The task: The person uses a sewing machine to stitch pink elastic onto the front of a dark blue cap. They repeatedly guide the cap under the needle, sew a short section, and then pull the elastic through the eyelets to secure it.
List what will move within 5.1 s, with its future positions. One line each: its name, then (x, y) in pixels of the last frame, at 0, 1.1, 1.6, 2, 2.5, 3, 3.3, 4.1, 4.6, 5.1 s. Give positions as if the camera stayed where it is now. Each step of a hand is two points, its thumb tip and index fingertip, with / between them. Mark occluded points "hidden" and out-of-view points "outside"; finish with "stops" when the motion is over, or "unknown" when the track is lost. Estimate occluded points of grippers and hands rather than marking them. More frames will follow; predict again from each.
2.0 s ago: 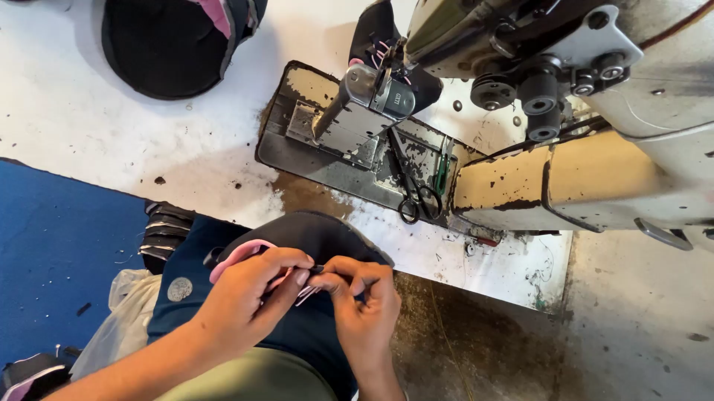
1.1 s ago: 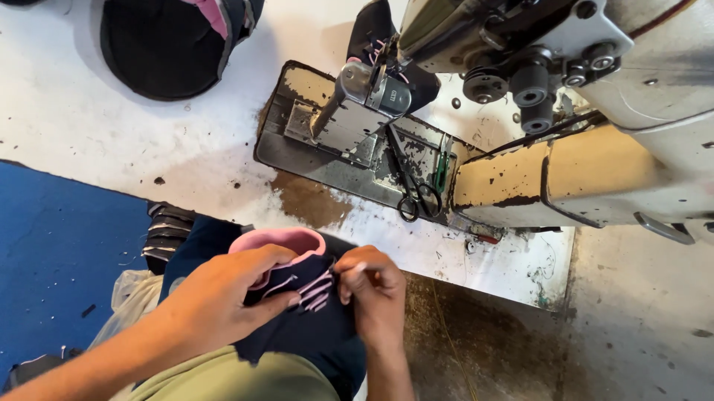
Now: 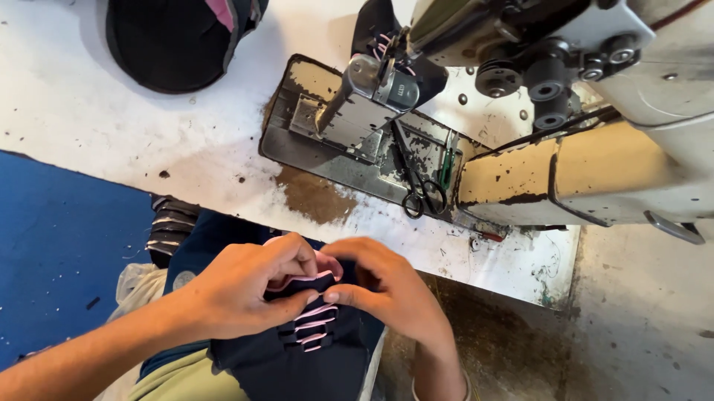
dark blue shoe upper with pink elastic: (301, 321) (384, 130) (381, 135) (381, 121) (380, 120) (378, 115) (377, 121) (386, 128) stops
dark blue shoe upper with pink elastic: (386, 45) (386, 45) (386, 45) (386, 45) (386, 45) (386, 45) (386, 45) (372, 51) (359, 73) hidden
black scissors: (415, 178) hidden hidden hidden hidden hidden hidden hidden hidden (439, 204)
metal sewing machine lever: (675, 227) (675, 227) (675, 227) (663, 217) (623, 227) (621, 221) (668, 214) (674, 223) stops
left hand: (309, 300)/(310, 263) (382, 73)/(384, 62) (374, 74)/(381, 64) (372, 76)/(378, 63) (370, 79)/(375, 65) (367, 65)/(369, 59) (364, 70)/(367, 61) (363, 66)/outside (378, 84)/(382, 81) (399, 52)/(376, 33)
right hand: (331, 291)/(329, 252) (469, 67)/(443, 58) (485, 64)/(441, 49) (620, 189)/(677, 205) (559, 196)/(596, 208) (563, 195)/(598, 210) (613, 176)/(661, 198) (419, 209)/(422, 200) (404, 226)/(397, 225) (421, 209)/(401, 200)

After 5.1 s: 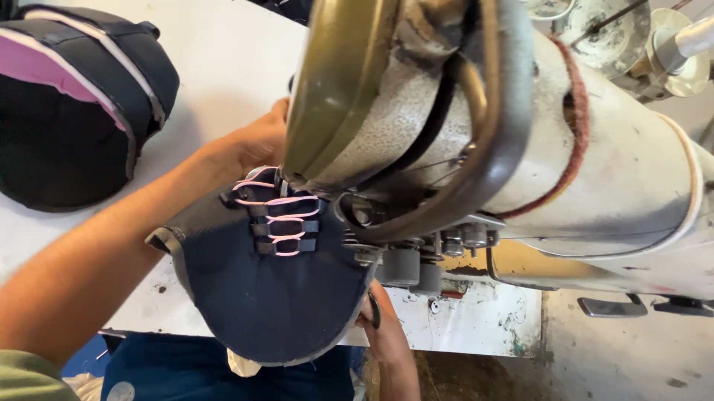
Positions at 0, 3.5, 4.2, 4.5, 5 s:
dark blue shoe upper with pink elastic: (76, 102) (53, 303) (194, 352) (217, 376) outside
black scissors: (371, 306) (371, 258) stops
left hand: (319, 137)/(302, 107) (123, 301)/(121, 250) (186, 342)/(163, 292) outside/(239, 364) outside/(205, 360)
right hand: (367, 292)/(352, 273) outside (278, 342)/(284, 321) (282, 328)/(280, 323) (453, 310)/(447, 313)

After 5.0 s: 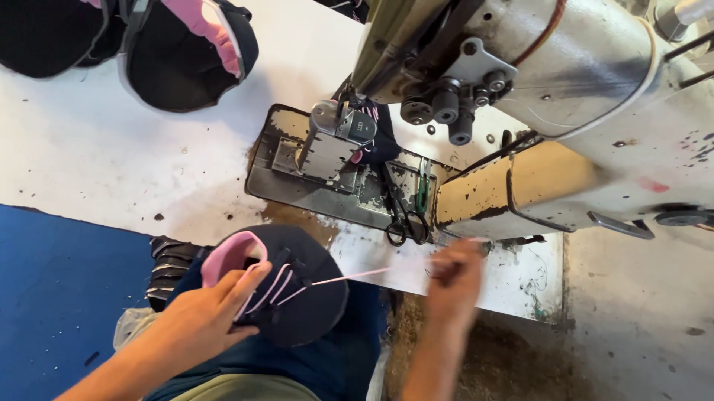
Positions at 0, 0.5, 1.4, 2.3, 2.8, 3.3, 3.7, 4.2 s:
dark blue shoe upper with pink elastic: (279, 284) (278, 268) (277, 265) (284, 266) (279, 273) (277, 271) (274, 281) (288, 278)
left hand: (253, 336)/(264, 261) (268, 325)/(283, 264) (280, 310)/(272, 267) (266, 305)/(254, 244) (282, 285)/(281, 261) (283, 301)/(289, 261) (258, 309)/(267, 265) (280, 312)/(287, 263)
right hand: (471, 244)/(466, 247) (366, 284)/(364, 277) (297, 308)/(298, 296) (371, 243)/(364, 243) (317, 274)/(321, 264) (308, 273)/(312, 260) (466, 229)/(474, 227) (301, 312)/(301, 300)

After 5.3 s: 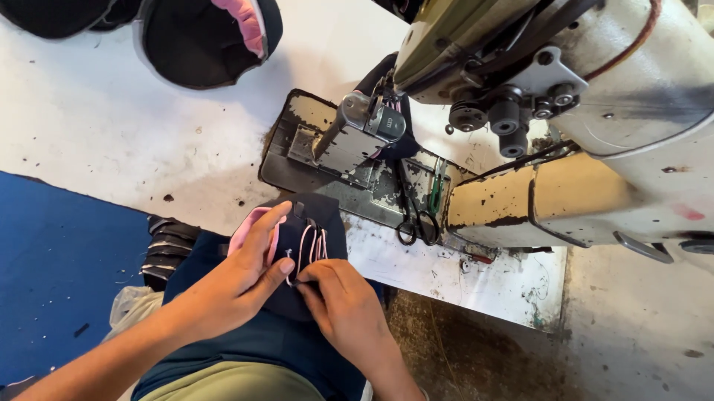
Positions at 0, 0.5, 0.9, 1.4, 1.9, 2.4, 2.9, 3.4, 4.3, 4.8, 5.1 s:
dark blue shoe upper with pink elastic: (293, 254) (312, 267) (310, 246) (308, 251) (302, 270) (297, 282) (294, 305) (312, 298) (356, 198) (352, 201) (355, 195)
metal sewing machine lever: (644, 247) (644, 247) (644, 247) (644, 247) (644, 247) (644, 247) (644, 247) (644, 247) (644, 247) (631, 242) (618, 249)
left hand: (291, 268)/(289, 209) (295, 275)/(298, 214) (288, 282)/(303, 218) (303, 253)/(312, 233) (301, 260)/(302, 249) (295, 272)/(305, 240) (304, 273)/(309, 251) (317, 261)/(327, 231) (365, 102)/(367, 93) (360, 103)/(363, 99) (361, 95)/(365, 94)
right hand: (303, 293)/(307, 277) (396, 240)/(391, 237) (342, 247)/(339, 239) (325, 258)/(327, 249) (310, 263)/(317, 247) (363, 255)/(357, 252) (321, 283)/(317, 268) (334, 268)/(337, 254) (393, 114)/(400, 91) (581, 199)/(635, 209) (562, 209)/(606, 221)

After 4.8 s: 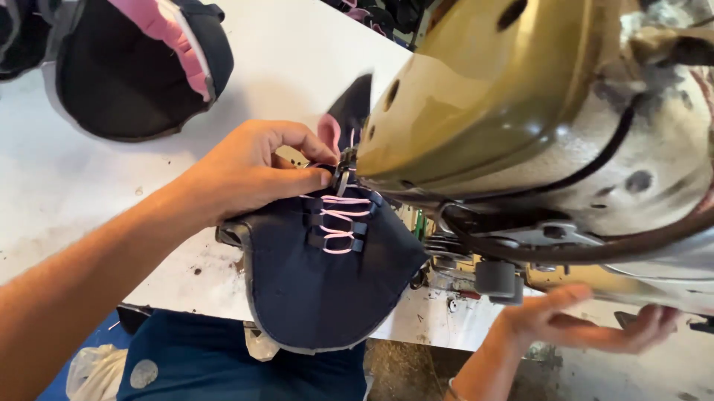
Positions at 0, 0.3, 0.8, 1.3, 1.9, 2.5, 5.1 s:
dark blue shoe upper with pink elastic: (349, 117) (349, 117) (349, 117) (349, 117) (349, 117) (369, 50) hidden
dark blue shoe upper with pink elastic: (329, 251) (331, 247) (330, 245) (333, 245) (332, 254) (369, 254) (369, 254)
dark blue shoe upper with pink elastic: (139, 65) (139, 65) (139, 65) (139, 65) (139, 65) (139, 65) (125, 41)
black scissors: hidden hidden hidden hidden hidden (399, 296) (394, 256)
metal sewing machine lever: (641, 321) (624, 321) (640, 319) (606, 322) (631, 323) (657, 336) (657, 336)
left hand: (325, 178)/(330, 166) (326, 169)/(332, 163) (326, 166)/(333, 157) (326, 168)/(334, 159) (324, 168)/(330, 160) (374, 105)/(375, 19) (193, 117)/(131, 73)
right hand: (590, 292)/(654, 312) (565, 284)/(616, 307) (584, 280)/(644, 309) (542, 283)/(592, 308) (561, 294)/(613, 313) (397, 282)/(379, 288) (402, 364)/(405, 356)

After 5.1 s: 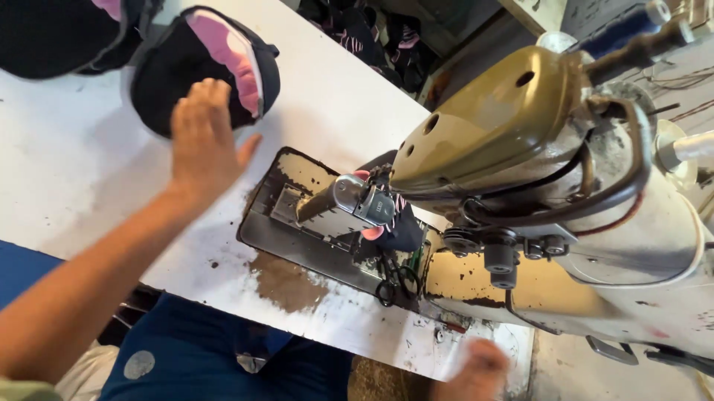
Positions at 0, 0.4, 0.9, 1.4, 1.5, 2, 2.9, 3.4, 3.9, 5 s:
dark blue shoe upper with pink elastic: (205, 74) (243, 215) (260, 322) (270, 341) (271, 344) (290, 346) (293, 337) (291, 337) (290, 339) (279, 341)
left hand: (257, 135)/(227, 97) (216, 237)/(232, 231) (227, 342)/(205, 298) (237, 359)/(235, 341) (251, 371)/(239, 338) (266, 382)/(262, 302) (267, 383)/(287, 329) (273, 380)/(277, 328) (269, 377)/(275, 324) (264, 358)/(261, 351)
right hand: (393, 379)/(396, 372) (306, 317)/(290, 303) (316, 317)/(318, 296) (330, 317)/(326, 304) (335, 317)/(330, 305) (361, 320)/(350, 313) (355, 367)/(349, 356) (298, 382)/(302, 367) (285, 379)/(293, 362) (315, 341)/(316, 331)

